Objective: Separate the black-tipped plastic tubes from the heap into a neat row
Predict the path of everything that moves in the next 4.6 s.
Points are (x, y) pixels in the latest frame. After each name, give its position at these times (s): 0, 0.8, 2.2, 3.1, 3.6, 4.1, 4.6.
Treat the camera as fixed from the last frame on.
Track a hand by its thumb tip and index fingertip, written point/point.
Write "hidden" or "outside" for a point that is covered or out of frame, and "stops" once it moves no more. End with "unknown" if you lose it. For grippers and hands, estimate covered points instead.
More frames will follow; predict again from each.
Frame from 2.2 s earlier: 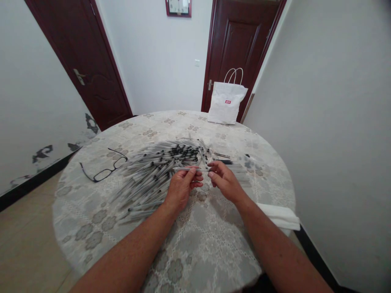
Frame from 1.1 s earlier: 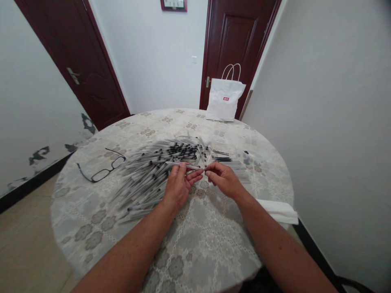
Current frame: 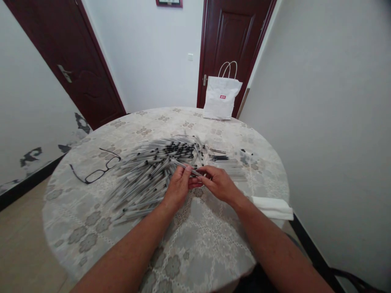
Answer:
left hand: (193, 167)/(192, 169) (184, 162)/(184, 165) (207, 182)/(209, 190) (201, 178)/(202, 182) (200, 179)/(202, 182) (213, 198)/(212, 199) (215, 206)/(213, 204)
right hand: (200, 178)/(195, 173) (212, 178)/(208, 178) (206, 174)/(203, 175) (233, 166)/(229, 164) (232, 166)/(228, 163) (218, 173)/(214, 171) (191, 171)/(187, 171)

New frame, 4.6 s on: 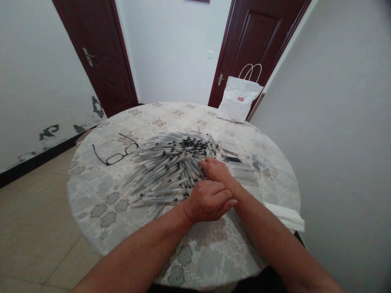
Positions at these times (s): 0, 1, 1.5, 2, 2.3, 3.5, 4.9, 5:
left hand: (233, 203)/(230, 201) (216, 165)/(214, 166) (218, 167)/(216, 168) (216, 166)/(214, 167) (215, 166)/(213, 167) (216, 167)/(218, 168) (211, 163)/(213, 166) (211, 163)/(212, 167)
right hand: (205, 167)/(201, 166) (220, 173)/(217, 174) (221, 175)/(219, 177) (221, 174)/(220, 177) (219, 173)/(218, 176) (243, 154)/(240, 148) (224, 171)/(219, 166) (223, 172)/(219, 169)

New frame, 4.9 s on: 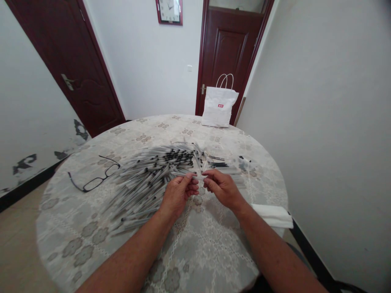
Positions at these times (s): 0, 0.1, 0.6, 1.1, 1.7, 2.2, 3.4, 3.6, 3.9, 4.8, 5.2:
right hand: (205, 181)/(202, 177) (205, 182)/(201, 179) (207, 178)/(205, 187) (207, 176)/(209, 186) (206, 178)/(206, 185) (205, 178)/(205, 181) (207, 178)/(205, 179) (209, 176)/(206, 183) (207, 178)/(203, 178) (239, 158)/(238, 154) (220, 173)/(213, 168)

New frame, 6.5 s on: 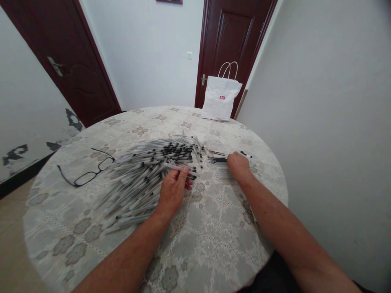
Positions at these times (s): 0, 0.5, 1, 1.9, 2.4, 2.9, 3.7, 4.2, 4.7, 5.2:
left hand: (189, 168)/(191, 173) (200, 176)/(198, 177) (190, 169)/(190, 170) (171, 162)/(173, 162) (177, 164)/(179, 165) (194, 173)/(197, 172) (188, 168)/(189, 170) stops
right hand: (233, 161)/(232, 162) (204, 180)/(199, 177) (229, 164)/(225, 163) (210, 176)/(205, 172) (205, 170)/(203, 170) (210, 169)/(204, 168) (210, 168)/(205, 179) (209, 168)/(203, 178) (207, 170)/(204, 180) (204, 172)/(202, 178)

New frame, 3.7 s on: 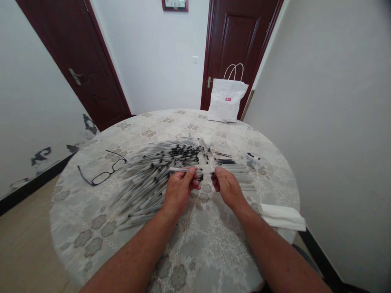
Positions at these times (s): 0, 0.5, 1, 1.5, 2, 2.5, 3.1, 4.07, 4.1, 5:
grey black-tipped pen tube: (186, 170) (185, 169) (185, 169) (186, 169) (179, 167) (183, 167) (194, 171) (175, 163) (177, 163) hidden
left hand: (195, 169)/(197, 170) (195, 168)/(195, 170) (195, 168)/(196, 170) (194, 167)/(196, 170) (189, 165)/(191, 168) (189, 165)/(191, 169) (202, 173)/(202, 179) (184, 163)/(188, 168) (185, 163)/(189, 169) (201, 178)/(207, 175)
right hand: (217, 169)/(212, 179) (216, 169)/(210, 179) (214, 170)/(211, 181) (211, 173)/(209, 179) (213, 172)/(211, 171) (257, 152)/(261, 142) (207, 176)/(203, 187) (233, 159)/(230, 159) (233, 158)/(231, 158) (221, 163)/(217, 161)

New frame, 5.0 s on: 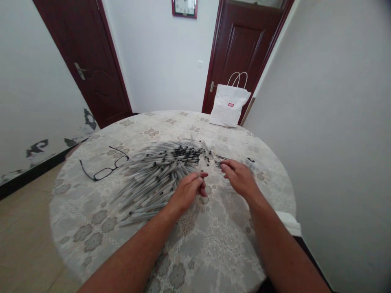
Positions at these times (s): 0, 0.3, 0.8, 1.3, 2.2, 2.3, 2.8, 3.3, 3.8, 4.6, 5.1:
clear plastic tube: hidden hidden hidden hidden hidden (202, 176) (213, 183) (232, 176) hidden hidden hidden
left hand: (204, 179)/(209, 177) (210, 181)/(216, 194) (212, 183)/(209, 198) (211, 182)/(206, 199) (207, 180)/(208, 179) (207, 180)/(208, 179) (206, 177)/(204, 178) (199, 171)/(197, 173) (192, 167)/(191, 168) (188, 166)/(187, 168) (206, 177)/(206, 180)
right hand: (223, 165)/(219, 164) (213, 177)/(210, 174) (213, 178)/(211, 182) (213, 177)/(210, 182) (238, 148)/(238, 142) (229, 162)/(225, 160) (219, 186)/(216, 184) (239, 176)/(237, 174) (231, 176)/(227, 173) (199, 196)/(197, 195) (224, 171)/(223, 172)

